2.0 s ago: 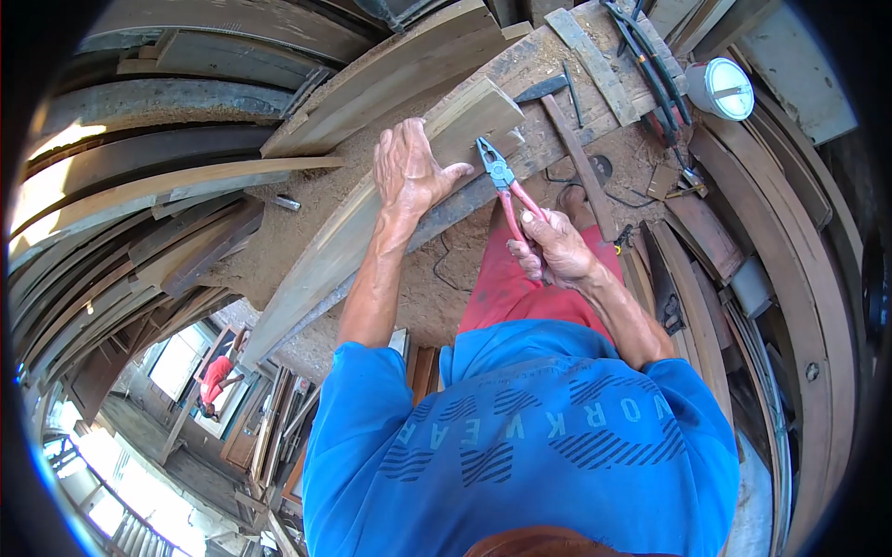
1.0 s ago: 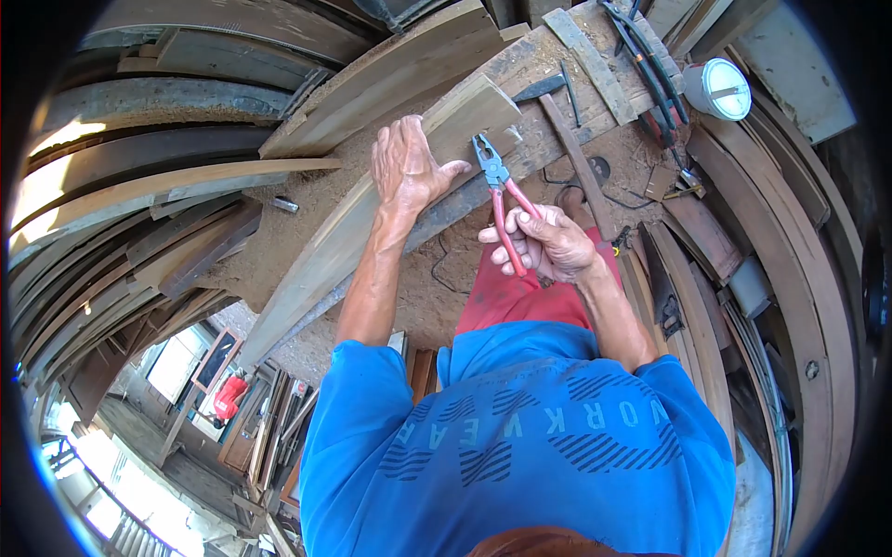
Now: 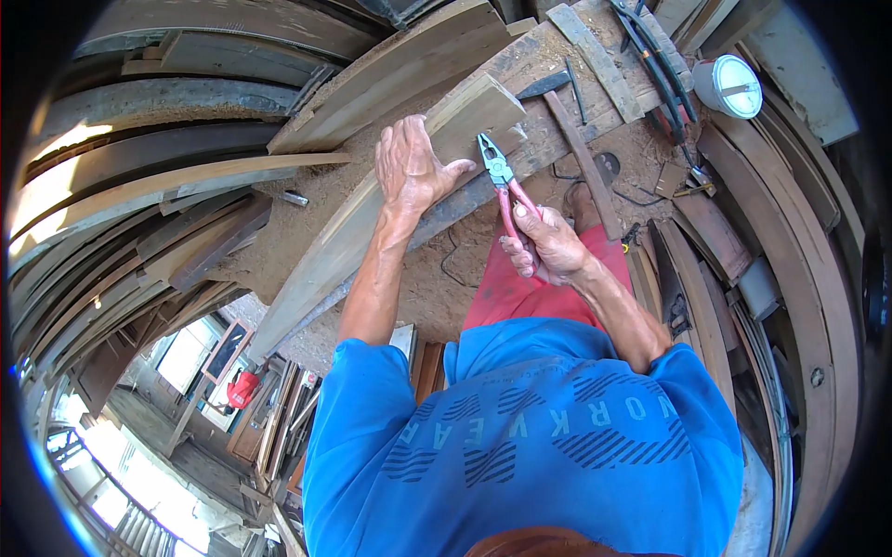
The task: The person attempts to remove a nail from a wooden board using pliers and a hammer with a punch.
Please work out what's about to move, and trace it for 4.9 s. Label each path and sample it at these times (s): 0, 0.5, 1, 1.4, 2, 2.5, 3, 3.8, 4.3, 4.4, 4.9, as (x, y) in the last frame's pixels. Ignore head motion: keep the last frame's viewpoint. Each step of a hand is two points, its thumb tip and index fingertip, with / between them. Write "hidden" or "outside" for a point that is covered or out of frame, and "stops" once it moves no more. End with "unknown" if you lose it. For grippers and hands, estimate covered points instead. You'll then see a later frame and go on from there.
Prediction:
red-handled pliers: (507, 189) (511, 199) (505, 187) (511, 188) (510, 189) (619, 97) (618, 72) stops
long notched wooden board: (353, 231) (353, 229) (351, 233) (356, 234) (357, 232) (363, 226) (364, 224) (434, 173) (436, 154) (443, 151) (391, 219)
wooden-handled hammer: (577, 143) (577, 143) (577, 143) (577, 143) (577, 143) (577, 143) (565, 173) (629, 180) (641, 184) (644, 185) (657, 190)
left hand: (467, 168)/(423, 123) (465, 164)/(422, 120) (466, 167)/(423, 123) (466, 168)/(423, 123) (466, 167)/(422, 120) (474, 167)/(433, 112) (480, 168)/(488, 138) (482, 133)/(468, 111) (471, 124)/(452, 107) (468, 119)/(455, 106) (567, 99)/(588, 87)
right hand: (516, 207)/(517, 229) (521, 226)/(512, 234) (525, 206)/(508, 214) (526, 201)/(508, 204) (524, 204)/(510, 216) (610, 129)/(625, 116) (591, 147)/(585, 129) (621, 191)/(624, 189) (597, 150)/(592, 153) (603, 156)/(598, 159) (650, 204)/(650, 201)

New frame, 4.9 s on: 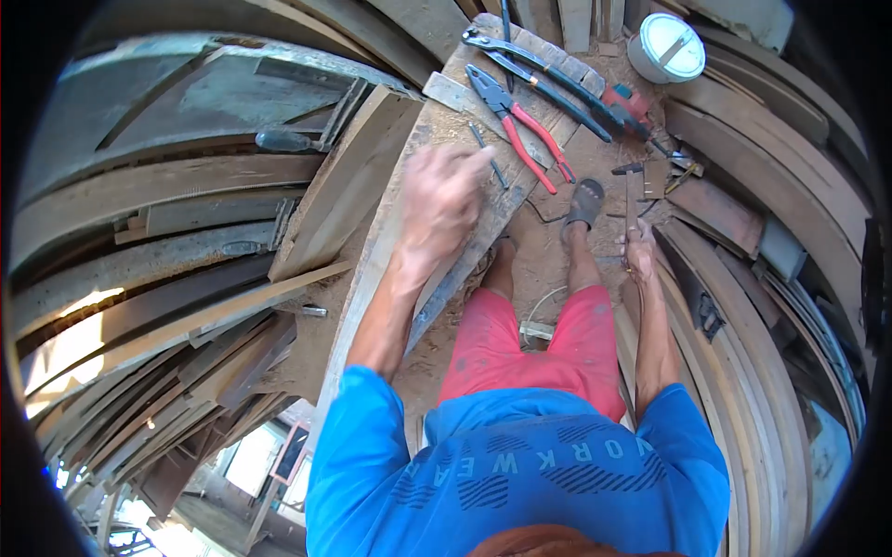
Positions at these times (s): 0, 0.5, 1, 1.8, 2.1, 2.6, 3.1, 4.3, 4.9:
wooden-handled hammer: (631, 206) (691, 276) (448, 388) (383, 320) (373, 329) (432, 306) (417, 253) (460, 267) (487, 281)
thin metal punch: (489, 156) (440, 193) (395, 230) (423, 215) (424, 215) (429, 213) (427, 213) (444, 204) (428, 212)
left hand: (467, 180)/(481, 156) (468, 170)/(464, 160) (387, 235)/(392, 228) (417, 229)/(419, 225) (419, 229)/(420, 225) (421, 228)/(425, 221) (427, 220)/(429, 216) (447, 209)/(440, 198) (428, 226)/(423, 215)
right hand: (631, 223)/(633, 217) (634, 279)/(638, 260) (492, 323)/(509, 295) (466, 269)/(438, 218) (475, 263)/(457, 210) (475, 262)/(472, 207) (416, 218)/(440, 208) (484, 217)/(490, 174) (518, 229)/(517, 187)

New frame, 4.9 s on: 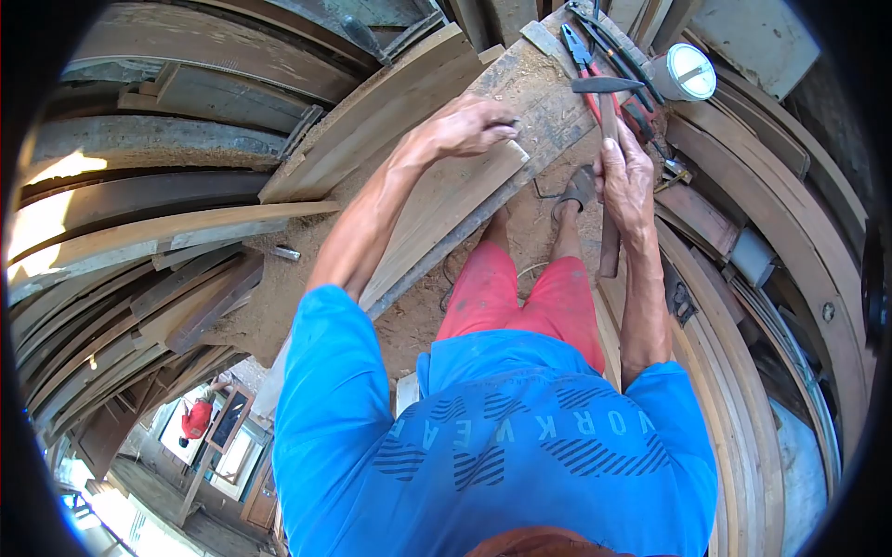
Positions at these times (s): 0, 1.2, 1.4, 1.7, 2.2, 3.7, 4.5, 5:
long notched wooden board: (407, 234) (407, 234) (407, 234) (407, 234) (407, 234) (407, 234) (407, 234) (357, 248)
wooden-handled hammer: (610, 150) (479, 118) (501, 137) (474, 119) (449, 136) (462, 91) (566, 123) (569, 117)
thin metal punch: (502, 125) (457, 144) (456, 150) (451, 149) (449, 154) (454, 153) (458, 108) (457, 144)
left hand: (510, 131)/(501, 125) (467, 144)/(463, 143) (467, 147)/(461, 144) (463, 148)/(460, 147) (455, 147)/(455, 148) (449, 146)/(453, 151) (460, 111)/(456, 120) (474, 146)/(450, 145)
right hand: (604, 140)/(601, 114) (498, 131)/(441, 88) (520, 144)/(473, 114) (484, 141)/(427, 107) (469, 140)/(409, 123) (463, 107)/(449, 84) (558, 127)/(551, 104) (562, 123)/(562, 98)

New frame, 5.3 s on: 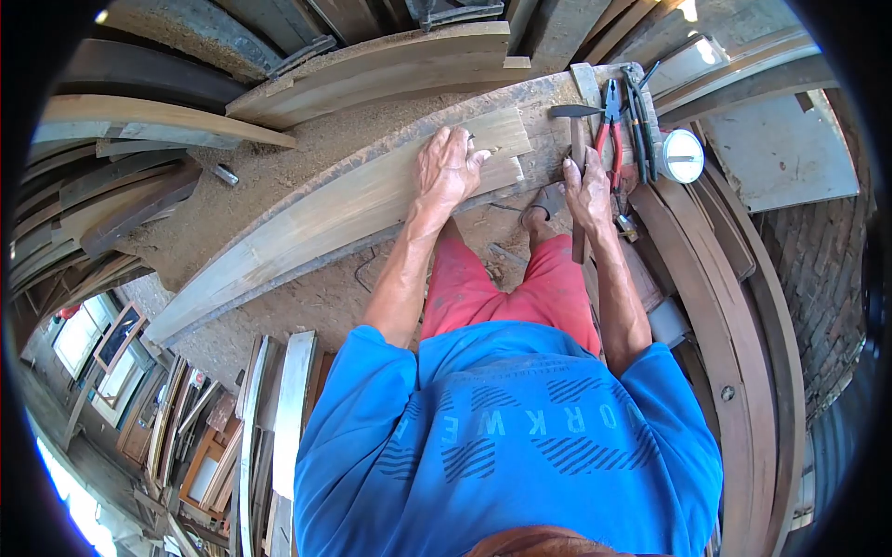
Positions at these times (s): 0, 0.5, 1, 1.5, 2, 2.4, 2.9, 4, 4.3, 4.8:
wooden-handled hammer: (578, 164) (583, 174) (579, 175) (580, 177) (600, 192) (596, 195) (574, 188) (578, 171) (569, 178) (575, 187)
thin metal punch: (470, 141) (458, 150) (448, 117) (473, 130) (496, 126) (501, 131) (508, 139) (507, 126) (492, 126) (485, 123)
left hand: (484, 155)/(464, 145) (470, 167)/(475, 156) (449, 121)/(446, 119) (485, 135)/(483, 128) (500, 134)/(499, 129) (496, 140)/(497, 135) (496, 145)/(498, 142) (512, 133)/(502, 130) (500, 115)/(491, 124) (493, 105)/(484, 117)
right hand: (570, 160)/(578, 153) (573, 168)/(576, 162) (568, 169)/(575, 156) (570, 176)/(579, 162) (587, 197)/(597, 161) (583, 201)/(600, 156) (570, 197)/(581, 151) (570, 184)/(584, 145) (564, 190)/(572, 154) (577, 184)/(583, 163)

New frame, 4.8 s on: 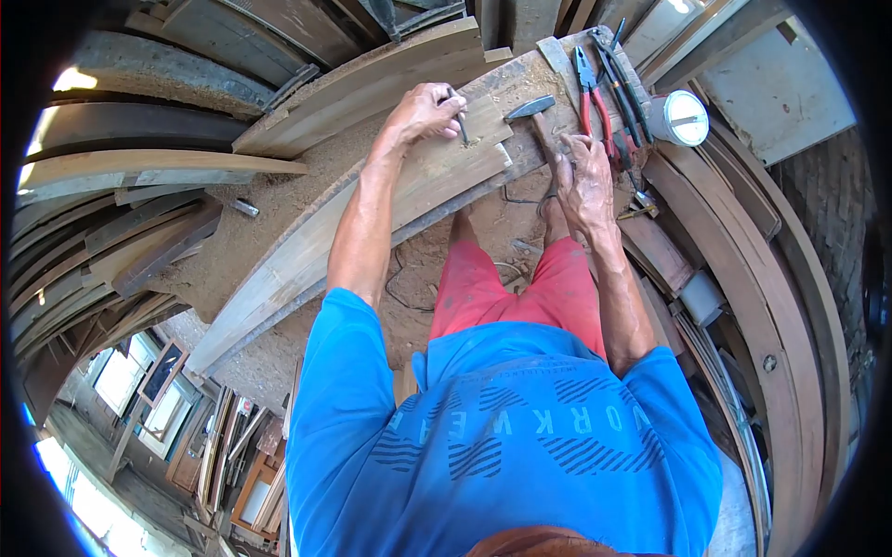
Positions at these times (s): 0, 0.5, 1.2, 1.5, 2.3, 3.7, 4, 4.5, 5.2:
red-handled pliers: (591, 95) (591, 95) (591, 95) (588, 91) (490, 157) (473, 177) stops
long notched wooden board: (334, 234) (334, 234) (347, 213) (341, 212) (312, 203) (312, 222) stops
thin metal punch: (459, 116) (489, 165) (560, 116) stops
left hand: (465, 97)/(461, 110) (496, 159)/(496, 158) (452, 146)/(431, 109) (457, 194)/(444, 108) (439, 124)/(410, 98) (448, 151)/(409, 121) stops
right hand: (563, 157)/(565, 135) (501, 184)/(498, 174) (566, 128)/(576, 118) (584, 126)/(598, 108) (524, 212)/(506, 187) (496, 202)/(483, 204) (492, 194)/(478, 201) (490, 206)/(475, 216) (489, 199)/(480, 210)

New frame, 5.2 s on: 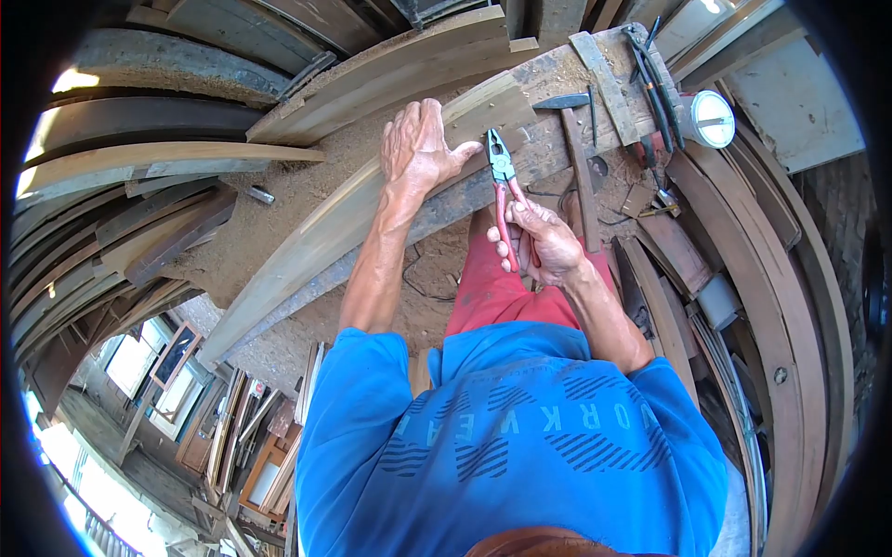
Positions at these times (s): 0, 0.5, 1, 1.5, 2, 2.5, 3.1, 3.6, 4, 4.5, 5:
red-handled pliers: (506, 187) (508, 188) (505, 189) (501, 191) (509, 192) (515, 192) (518, 195) stops
right hand: (518, 202)/(508, 213) (519, 205)/(507, 218) (514, 206)/(501, 216) (508, 209)/(493, 222) (530, 202)/(512, 214) (527, 201)/(517, 224) (529, 203)/(518, 225) (528, 205)/(521, 225) (532, 206)/(525, 224) (531, 209)/(523, 227) (531, 220)/(513, 223)

